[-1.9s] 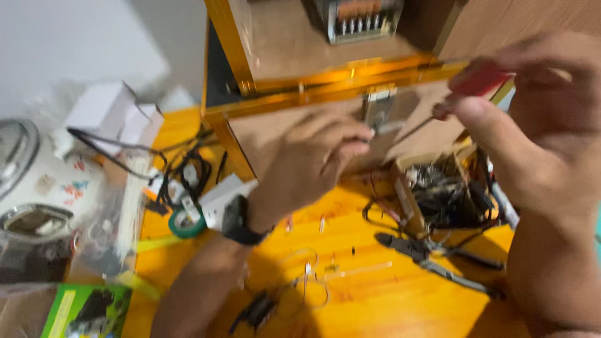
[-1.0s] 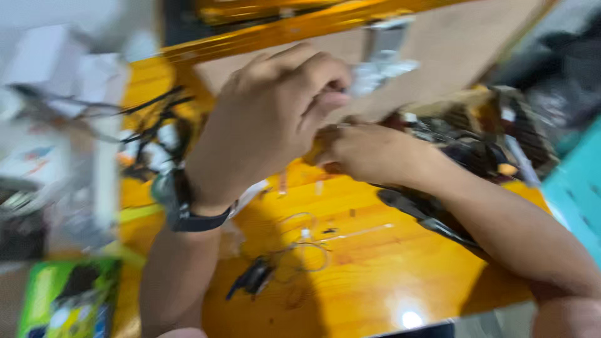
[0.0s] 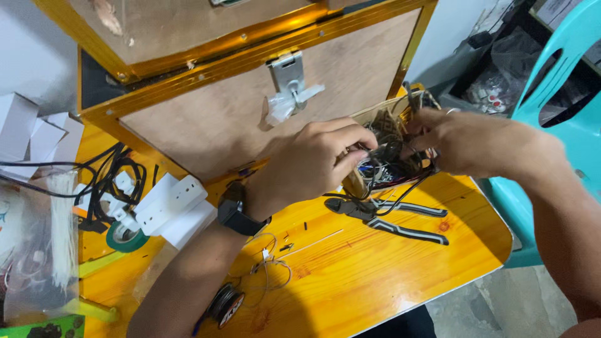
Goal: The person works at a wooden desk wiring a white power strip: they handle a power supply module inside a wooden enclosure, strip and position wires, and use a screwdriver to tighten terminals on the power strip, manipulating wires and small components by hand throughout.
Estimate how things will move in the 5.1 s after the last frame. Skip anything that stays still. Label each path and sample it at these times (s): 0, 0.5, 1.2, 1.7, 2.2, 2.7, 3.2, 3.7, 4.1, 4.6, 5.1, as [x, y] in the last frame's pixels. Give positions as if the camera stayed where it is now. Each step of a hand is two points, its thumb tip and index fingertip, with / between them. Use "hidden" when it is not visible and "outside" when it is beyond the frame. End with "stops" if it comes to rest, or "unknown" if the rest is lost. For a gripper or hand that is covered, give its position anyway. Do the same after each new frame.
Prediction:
black and orange screwdriver: [403, 142] [421, 104] [329, 94] hidden hidden hidden hidden hidden hidden outside hidden
small dark screw: hidden [332, 134] [298, 126] [303, 111] hidden hidden hidden hidden hidden hidden hidden
left hand: [366, 159]/[368, 147] [331, 144]/[326, 130] [302, 129]/[284, 98] [305, 122]/[295, 113] [276, 4]/outside [268, 3]/outside [265, 6]/outside [275, 7]/outside [272, 11]/outside [256, 9]/outside [266, 4]/outside
right hand: [449, 164]/[403, 153] [444, 113]/[431, 80] [462, 73]/outside [397, 74]/[453, 2] outside outside outside outside outside outside outside

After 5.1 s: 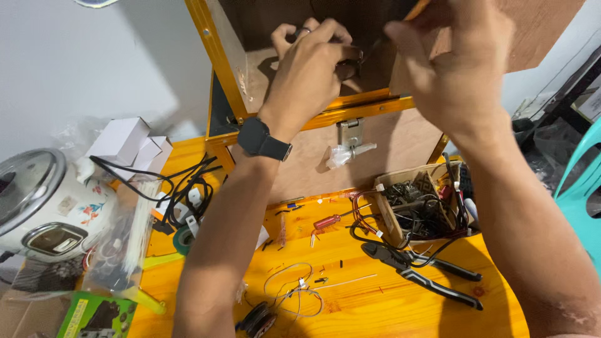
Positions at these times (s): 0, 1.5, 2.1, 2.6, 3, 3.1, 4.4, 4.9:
black and orange screwdriver: [399, 21] [446, 57] [419, 67] [400, 94] [385, 90] [381, 93] [402, 70] [401, 71]
perforated metal power supply module: hidden [345, 54] [323, 61] stops
left hand: [334, 69]/[357, 62] [359, 76]/[349, 65] [379, 94]/[380, 67] [319, 118]/[319, 109] [309, 112]/[297, 109] [315, 114]/[303, 111] [326, 107]/[320, 100] [326, 108]/[324, 97]
right hand: [406, 35]/[423, 4] [470, 66]/[539, 25] [439, 76]/[498, 36] [431, 85]/[485, 52] [423, 89]/[468, 63] [415, 84]/[464, 59] [414, 85]/[450, 63] [416, 85]/[457, 58]

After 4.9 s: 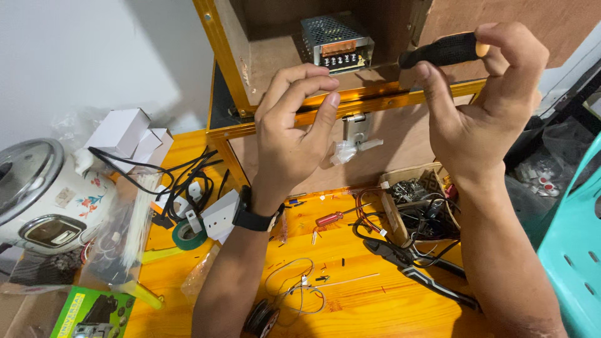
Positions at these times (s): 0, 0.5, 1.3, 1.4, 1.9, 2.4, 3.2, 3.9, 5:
black and orange screwdriver: [415, 58] [430, 48] [440, 56] [451, 45] [485, 19] [476, 17] [512, 4] outside outside
small dark screw: hidden hidden hidden hidden [373, 15] [364, 17] [372, 21] [369, 16] [378, 47]
left hand: [334, 96]/[333, 84] [350, 60]/[369, 63] [376, 47]/[374, 39] [367, 30]/[366, 23] [361, 22]/[365, 18] [353, 21]/[358, 13] [359, 21]/[363, 13] [353, 22]/[354, 10] [355, 38]/[360, 15]
right hand: [430, 74]/[477, 45] [449, 75]/[503, 42] [461, 77]/[521, 42] [473, 69]/[531, 35] [513, 43]/[524, 23] [503, 48]/[512, 28] [543, 13]/[579, 3] outside [456, 3]/outside

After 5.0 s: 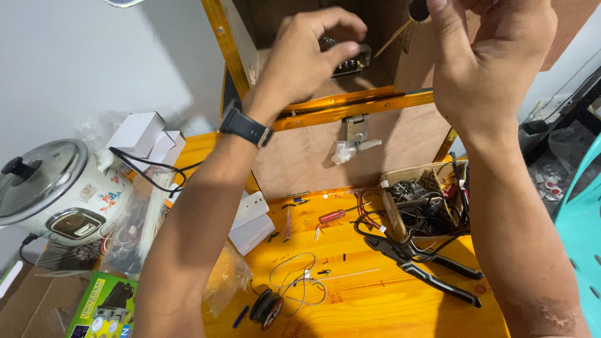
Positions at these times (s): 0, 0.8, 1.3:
black and orange screwdriver: [418, 13] [402, 24] [401, 24]
left hand: [356, 48]/[361, 27] [333, 61]/[342, 51] [336, 63]/[345, 52]
right hand: [444, 17]/[450, 6] [416, 33]/[422, 15] [411, 32]/[416, 14]

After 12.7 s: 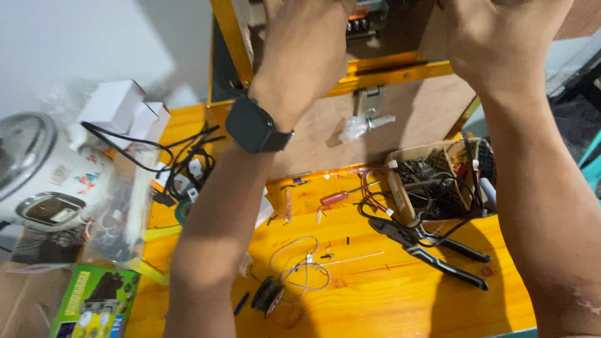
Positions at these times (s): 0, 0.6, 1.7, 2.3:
right hand: [462, 0]/[461, 3] outside outside/[445, 0] outside

